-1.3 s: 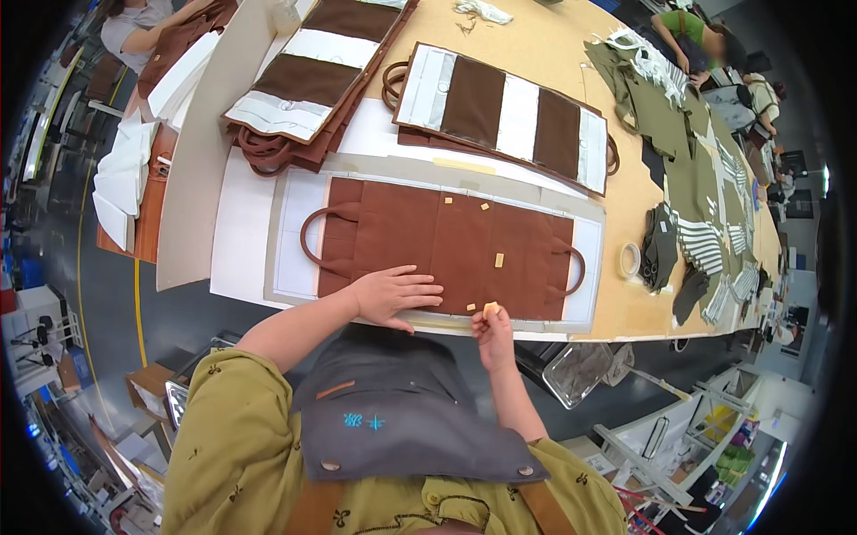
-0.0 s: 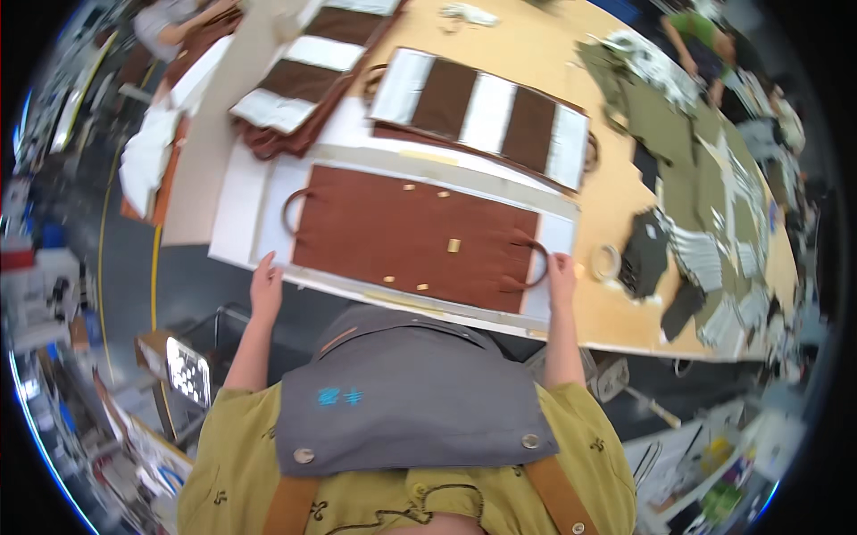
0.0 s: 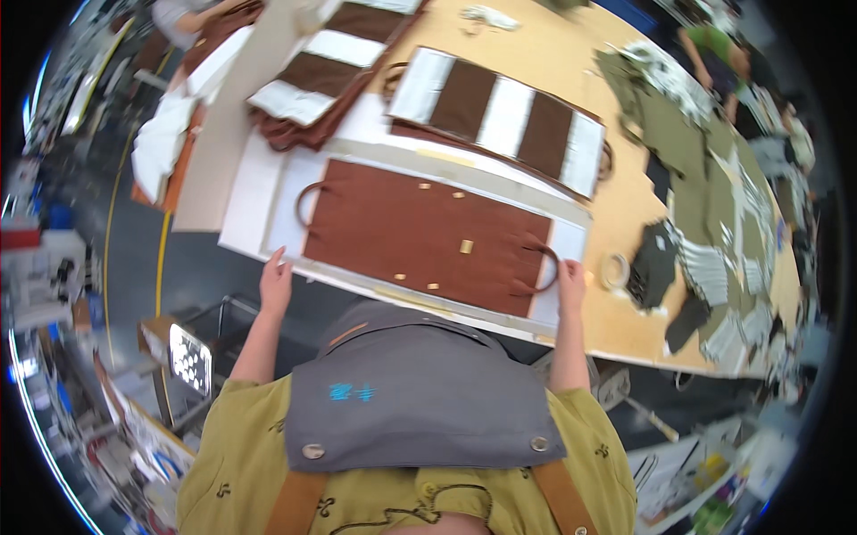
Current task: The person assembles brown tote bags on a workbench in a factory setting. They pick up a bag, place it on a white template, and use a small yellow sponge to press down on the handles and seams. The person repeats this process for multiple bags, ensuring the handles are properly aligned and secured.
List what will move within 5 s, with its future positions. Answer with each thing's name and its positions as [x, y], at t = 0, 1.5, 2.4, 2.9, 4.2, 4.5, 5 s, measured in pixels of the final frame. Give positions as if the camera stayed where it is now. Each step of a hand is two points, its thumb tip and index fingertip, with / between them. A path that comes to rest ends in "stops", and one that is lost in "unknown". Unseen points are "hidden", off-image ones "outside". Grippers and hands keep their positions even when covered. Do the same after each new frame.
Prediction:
brown tote bag panel with handles: [428, 238] [424, 234] [437, 223] [440, 231] [328, 38] [331, 48] [336, 51]
left hand: [286, 264]/[281, 249] [310, 200]/[305, 193] [320, 199]/[330, 199] [330, 235]/[338, 247] [259, 126]/[265, 131] [263, 136]/[272, 141] [259, 141]/[268, 145]
right hand: [560, 262]/[564, 261] [566, 254]/[564, 253] [590, 227]/[580, 220] [573, 208]/[573, 208] outside outside [419, 4]/[424, 0]

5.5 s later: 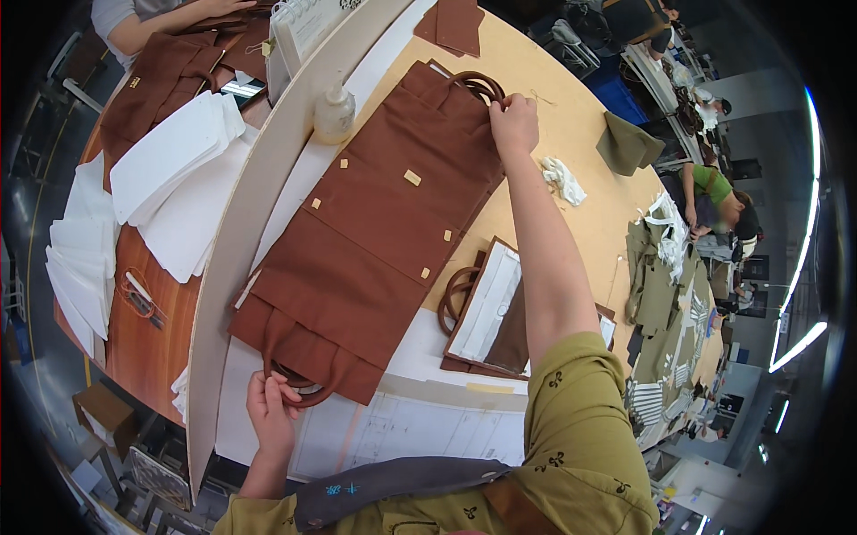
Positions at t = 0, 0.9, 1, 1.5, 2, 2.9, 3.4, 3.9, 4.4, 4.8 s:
left hand: [267, 377]/[281, 381] [276, 408]/[285, 405] [312, 427]/[319, 422] [415, 494]/[415, 483] [457, 522]/[457, 511] outside/[421, 524] outside/[418, 524] outside/[413, 525] [403, 530]/[407, 524] [424, 525]/[426, 519]
right hand: [497, 102]/[507, 104] [402, 446]/[399, 443] [399, 466]/[396, 462] [435, 500]/[443, 495] [471, 510]/[470, 508] [436, 528]/[443, 523] [432, 527]/[434, 523] [427, 522]/[430, 518] [416, 526]/[431, 523] [446, 516]/[455, 513]

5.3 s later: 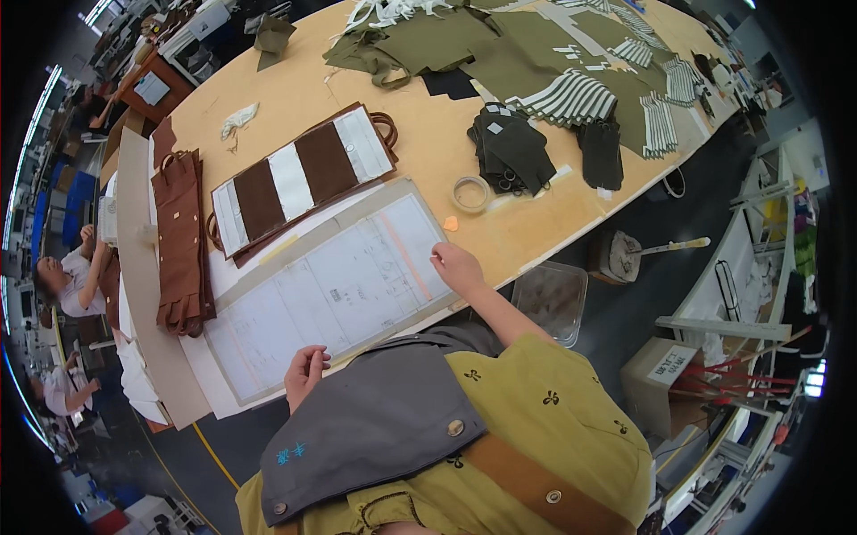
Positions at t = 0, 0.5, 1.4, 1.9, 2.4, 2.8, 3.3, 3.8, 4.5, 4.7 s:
brown tote bag panel with handles: [291, 182] [291, 182] [286, 185] [265, 174] [214, 145] [274, 237] [321, 314] [277, 311] [299, 350] [294, 346]
left hand: [317, 353]/[324, 349] [323, 366]/[328, 361] [224, 245]/[216, 247] [215, 228]/[212, 231] [176, 224]/[184, 220] [217, 311]/[227, 308] [256, 385]/[262, 380] [224, 361]/[223, 358] [223, 368]/[222, 364] [230, 368]/[227, 362]
right hand: [433, 259]/[436, 255] [405, 158]/[410, 153] [398, 127]/[401, 129] [325, 126]/[328, 130] [338, 77]/[336, 87] [395, 136]/[395, 143] [420, 202]/[423, 208] [425, 208]/[423, 204] [440, 231]/[434, 221] [441, 228]/[434, 220]

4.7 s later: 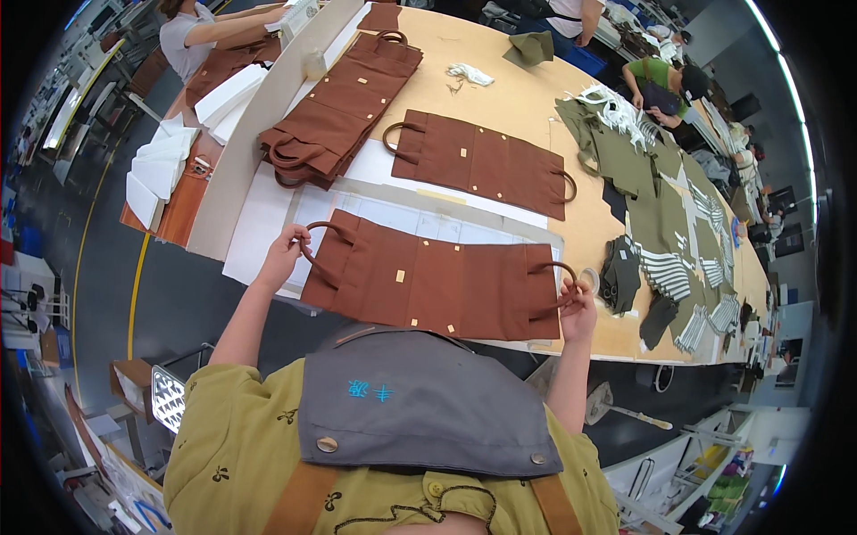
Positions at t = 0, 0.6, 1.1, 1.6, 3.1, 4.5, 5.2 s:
brown tote bag panel with handles: [435, 285] [432, 273] [429, 267] stops
left hand: [302, 245]/[307, 238] [314, 241]/[313, 224] [307, 240]/[317, 224] [306, 242]/[312, 227] [292, 239]/[292, 227] stops
right hand: [580, 290]/[578, 281] [555, 292]/[553, 290] [551, 284]/[549, 282] [542, 290]/[543, 290] [532, 295]/[534, 284] stops

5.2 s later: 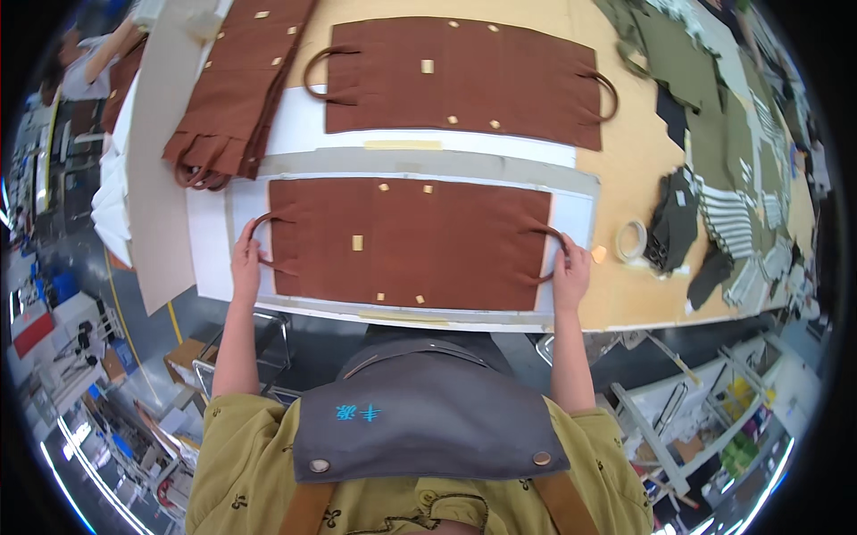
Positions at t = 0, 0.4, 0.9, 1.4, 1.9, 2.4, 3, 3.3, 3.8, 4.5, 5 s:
left hand: [254, 241]/[252, 220] [249, 241]/[248, 220] [272, 249]/[269, 228] [299, 264]/[298, 239] [419, 255]/[438, 235] [500, 244]/[521, 215] stops
right hand: [560, 252]/[563, 236] [558, 252]/[561, 237] [556, 252]/[560, 237] [556, 252]/[559, 238] [556, 253]/[561, 238] [554, 256]/[559, 240] [553, 256]/[558, 240] [553, 256]/[558, 240] [551, 256]/[558, 241] [588, 256]/[603, 259] [580, 251]/[582, 248]

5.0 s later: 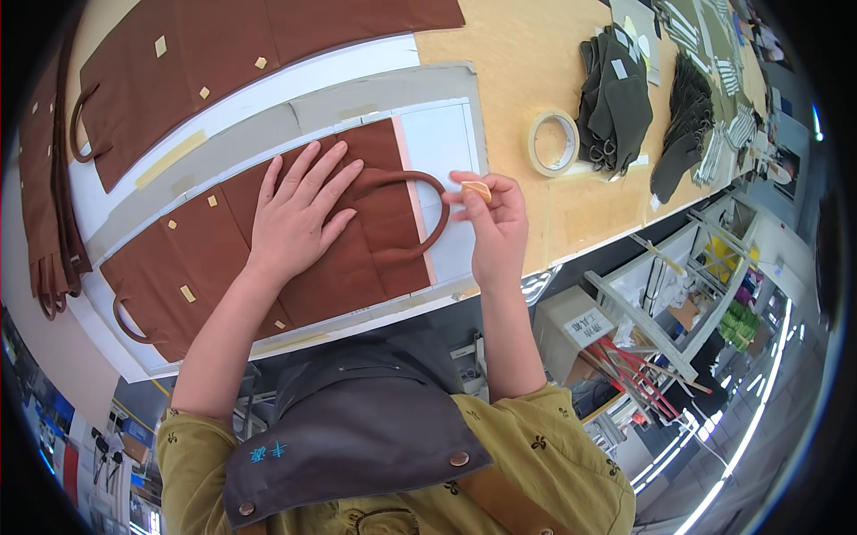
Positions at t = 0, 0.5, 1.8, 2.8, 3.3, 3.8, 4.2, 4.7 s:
small yellow-orange sponge: [475, 191] [419, 173] [428, 148] [385, 131] [382, 130] [382, 130] [395, 129] [378, 129]
left hand: [345, 210]/[356, 163] [345, 214]/[356, 165] [356, 202]/[361, 149] [357, 203]/[350, 139] unknown
right hand: [469, 189]/[472, 181] [415, 180]/[416, 171] [419, 158]/[437, 133] [379, 144]/[391, 118] [378, 143]/[388, 115] [379, 144]/[390, 116] [391, 142]/[410, 113] [377, 143]/[384, 113]

